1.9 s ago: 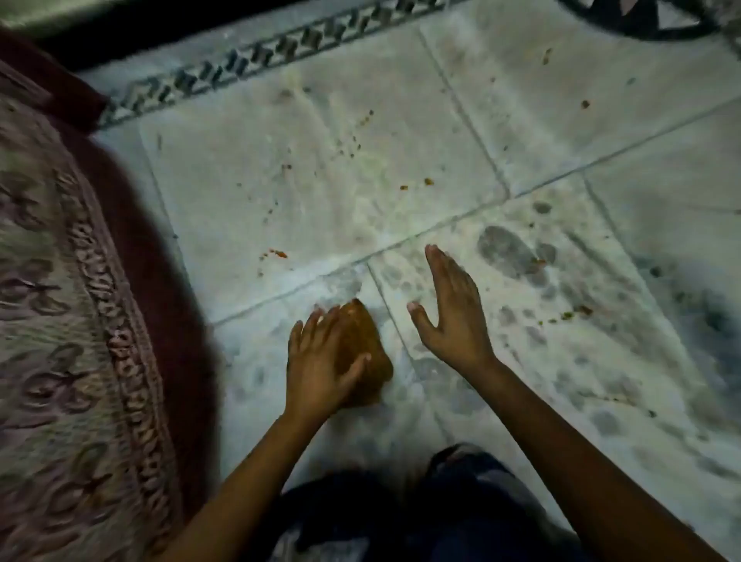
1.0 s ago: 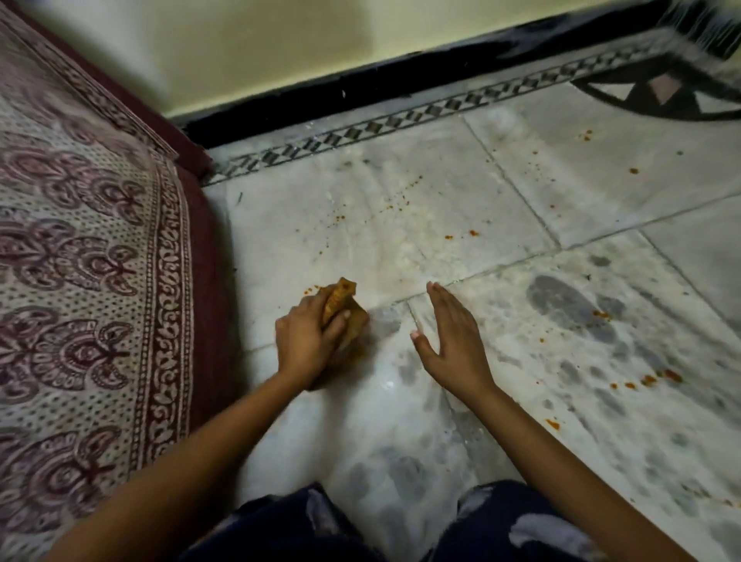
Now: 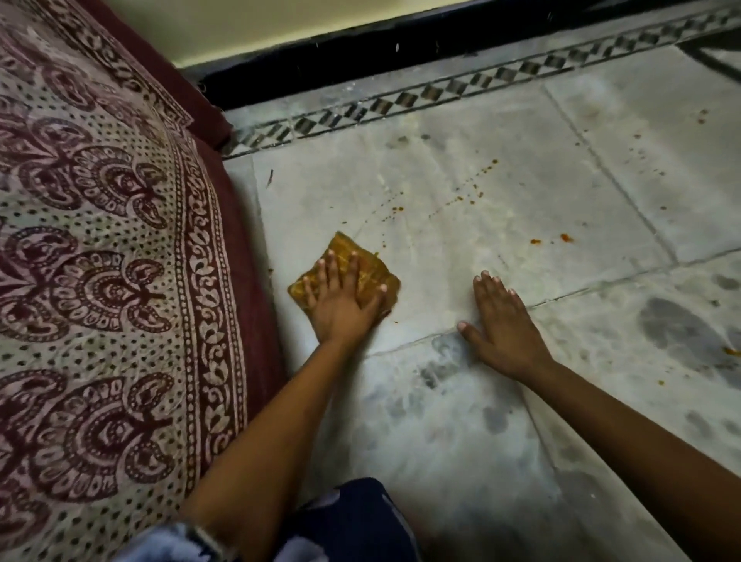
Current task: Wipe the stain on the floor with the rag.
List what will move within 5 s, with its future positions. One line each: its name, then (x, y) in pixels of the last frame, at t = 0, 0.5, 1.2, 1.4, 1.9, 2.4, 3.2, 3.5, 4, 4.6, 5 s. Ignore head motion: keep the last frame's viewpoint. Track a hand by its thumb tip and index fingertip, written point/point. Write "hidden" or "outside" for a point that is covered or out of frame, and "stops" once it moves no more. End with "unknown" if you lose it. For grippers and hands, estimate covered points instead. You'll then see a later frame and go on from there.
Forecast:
mustard yellow patterned rag: (345, 276) (368, 261) (348, 312) (364, 256) (310, 251) (344, 252) (346, 212) (360, 242) (375, 220) (370, 191) (356, 218)
left hand: (383, 287)/(353, 254) (393, 277)/(376, 241) (354, 323)/(345, 289) (394, 276)/(375, 238) (342, 265)/(324, 238) (381, 276)/(366, 238) (372, 216)/(358, 192) (372, 249)/(366, 222) (385, 225)/(385, 201) (392, 196)/(386, 179) (375, 223)/(368, 205)
right hand: (463, 322)/(479, 274) (461, 281)/(477, 243) (459, 288)/(479, 256) (458, 290)/(477, 258) (444, 287)/(468, 255) (445, 283)/(468, 254) (451, 264)/(472, 237) (452, 265)/(473, 236) (452, 264)/(477, 233) (451, 264)/(478, 235) (458, 265)/(482, 238)

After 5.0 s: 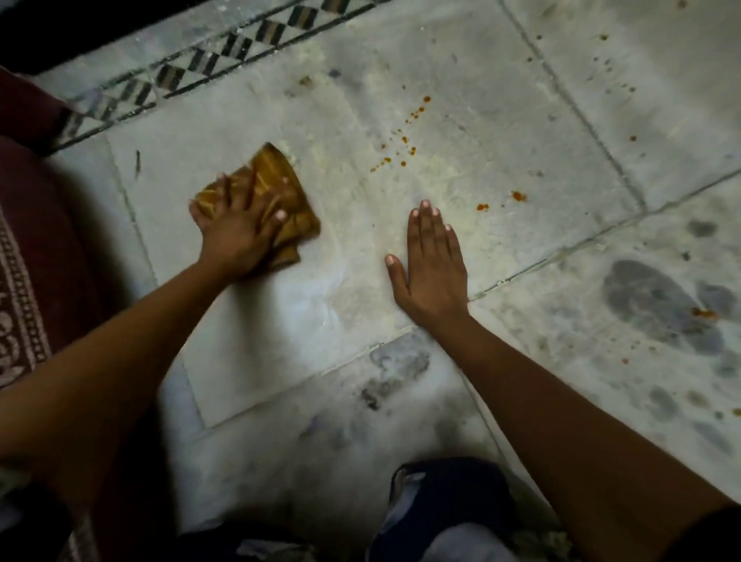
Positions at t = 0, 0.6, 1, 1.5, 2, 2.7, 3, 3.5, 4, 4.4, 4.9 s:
mustard yellow patterned rag: (261, 206) (339, 117) (349, 113) (355, 74) (384, 56) (421, 108) (410, 100) (472, 74) (474, 85) (456, 147) (436, 172)
left hand: (284, 211)/(275, 184) (371, 115)/(360, 86) (370, 117)/(365, 85) (377, 75)/(369, 43) (414, 60)/(405, 34) (453, 122)/(447, 91) (436, 106)/(427, 82) (497, 76)/(501, 37) (504, 97)/(502, 61) (478, 159)/(488, 129) (463, 188)/(465, 147)
right hand: (392, 253)/(419, 211) (443, 173)/(478, 136) (447, 168)/(485, 134) (447, 165)/(483, 133) (447, 164)/(483, 134) (508, 207)/(556, 174) (536, 208)/(585, 183) (534, 210)/(582, 183) (546, 209)/(595, 187) (568, 207)/(600, 187) (555, 212)/(592, 191)

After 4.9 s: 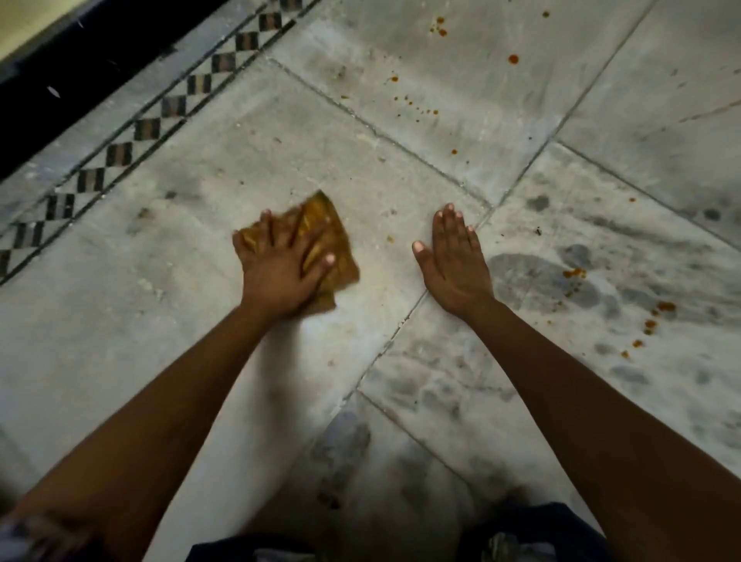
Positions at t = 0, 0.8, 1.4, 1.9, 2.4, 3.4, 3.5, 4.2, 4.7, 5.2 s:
mustard yellow patterned rag: (301, 249) (379, 284) (277, 309) (240, 352) (301, 324) (322, 55) (326, 47) (377, 44) (383, 35) (381, 15)
left hand: (330, 255)/(318, 215) (403, 299)/(402, 262) (306, 313)/(298, 276) (268, 362)/(263, 321) (318, 315)/(321, 293) outside/(330, 14) outside (413, 43)/(397, 20) (411, 44)/(400, 15) (410, 10)/outside
right hand: (418, 242)/(442, 209) (426, 235)/(442, 211) (415, 261)/(437, 230) (391, 285)/(418, 242) (409, 265)/(435, 224) (472, 131)/(507, 96) (470, 123)/(501, 93) (481, 99)/(506, 76) stops

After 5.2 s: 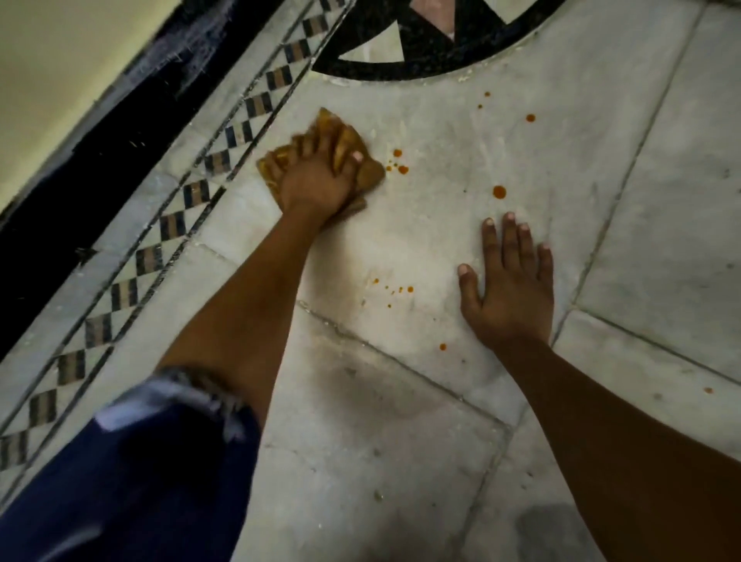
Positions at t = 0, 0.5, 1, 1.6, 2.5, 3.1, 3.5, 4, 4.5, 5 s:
mustard yellow patterned rag: (323, 163) (353, 148) (399, 153) (404, 208) (466, 141) (500, 136) (539, 127) (522, 170) (494, 172) (488, 193)
left hand: (356, 155)/(329, 123) (391, 138)/(368, 110) (433, 156)/(417, 118) (430, 222)/(431, 171) (487, 152)/(482, 113) (514, 141)/(519, 105) (574, 139)/(576, 106) (546, 176)/(544, 145) (522, 191)/(514, 150) (515, 208)/(506, 172)
right hand: (466, 265)/(494, 220) (466, 264)/(493, 221) (467, 264)/(493, 221) (469, 263)/(504, 223) (531, 262)/(576, 223) stops

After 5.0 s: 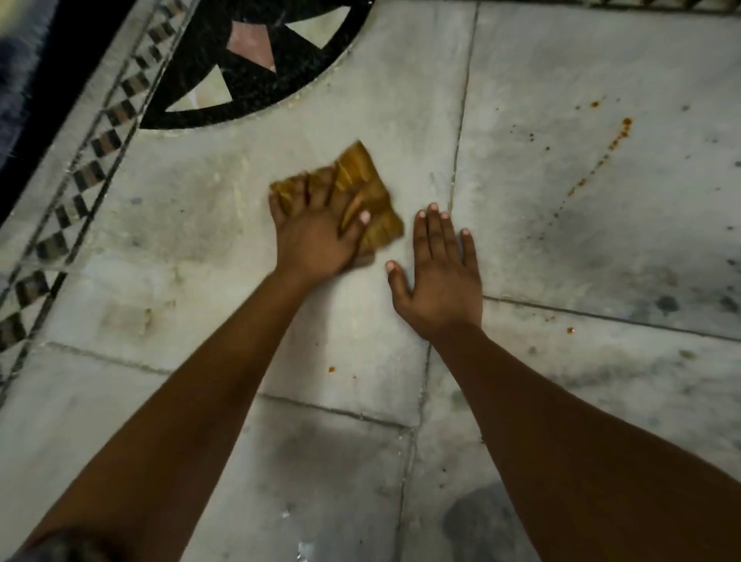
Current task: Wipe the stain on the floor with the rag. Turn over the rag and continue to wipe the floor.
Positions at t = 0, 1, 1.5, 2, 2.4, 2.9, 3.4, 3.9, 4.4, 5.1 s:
mustard yellow patterned rag: (339, 205) (222, 297) (204, 288) (227, 282) (235, 334) (253, 343) (260, 288) (266, 302) (310, 339) outside
left hand: (365, 212)/(352, 181) (252, 294)/(227, 267) (228, 275)/(184, 250) (253, 272)/(214, 244) (255, 326)/(229, 284) (278, 336)/(254, 293) (274, 278)/(249, 247) (285, 298)/(265, 263) (359, 368)/(328, 302) outside
right hand: (393, 261)/(424, 211) (388, 328)/(418, 268) (389, 323)/(418, 269) (387, 323)/(418, 269) (391, 321)/(419, 268) (399, 313)/(427, 267) (401, 312)/(430, 267) (402, 312)/(431, 267) (415, 320)/(435, 268) outside

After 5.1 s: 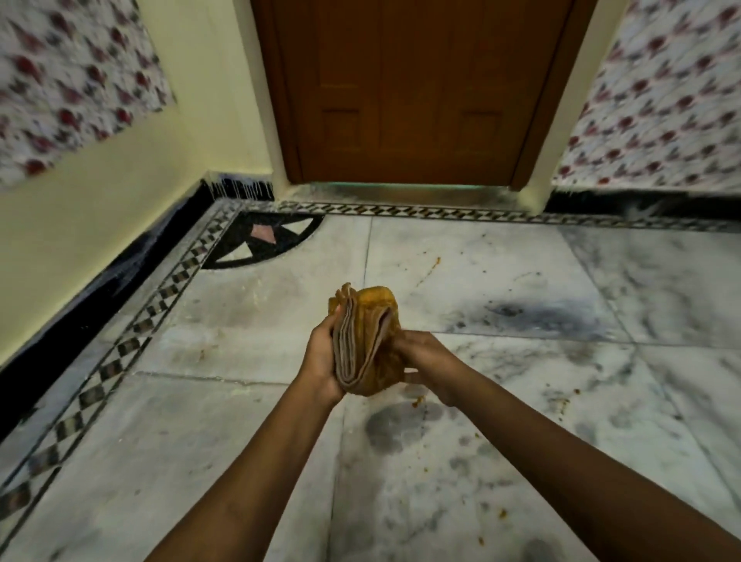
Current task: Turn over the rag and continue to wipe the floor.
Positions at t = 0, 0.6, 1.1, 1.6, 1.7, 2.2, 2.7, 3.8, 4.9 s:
mustard yellow patterned rag: (366, 340) (437, 334) (423, 348) (402, 323) (395, 317) (452, 375) (423, 369) (443, 363) (394, 262)
left hand: (343, 302)/(373, 306) (440, 293)/(435, 286) (401, 322)/(382, 314) (393, 287)/(387, 264) (393, 274)/(389, 250) (490, 360)/(501, 322) (414, 328)/(404, 317) (437, 353)/(431, 363) (400, 255)/(386, 260)
right hand: (376, 331)/(373, 341) (476, 302)/(454, 322) (461, 318)/(454, 312) (455, 348)/(441, 348) (454, 344)/(444, 347) (457, 342)/(415, 336) (478, 337)/(419, 336) (459, 332)/(448, 334) (433, 291)/(447, 277)

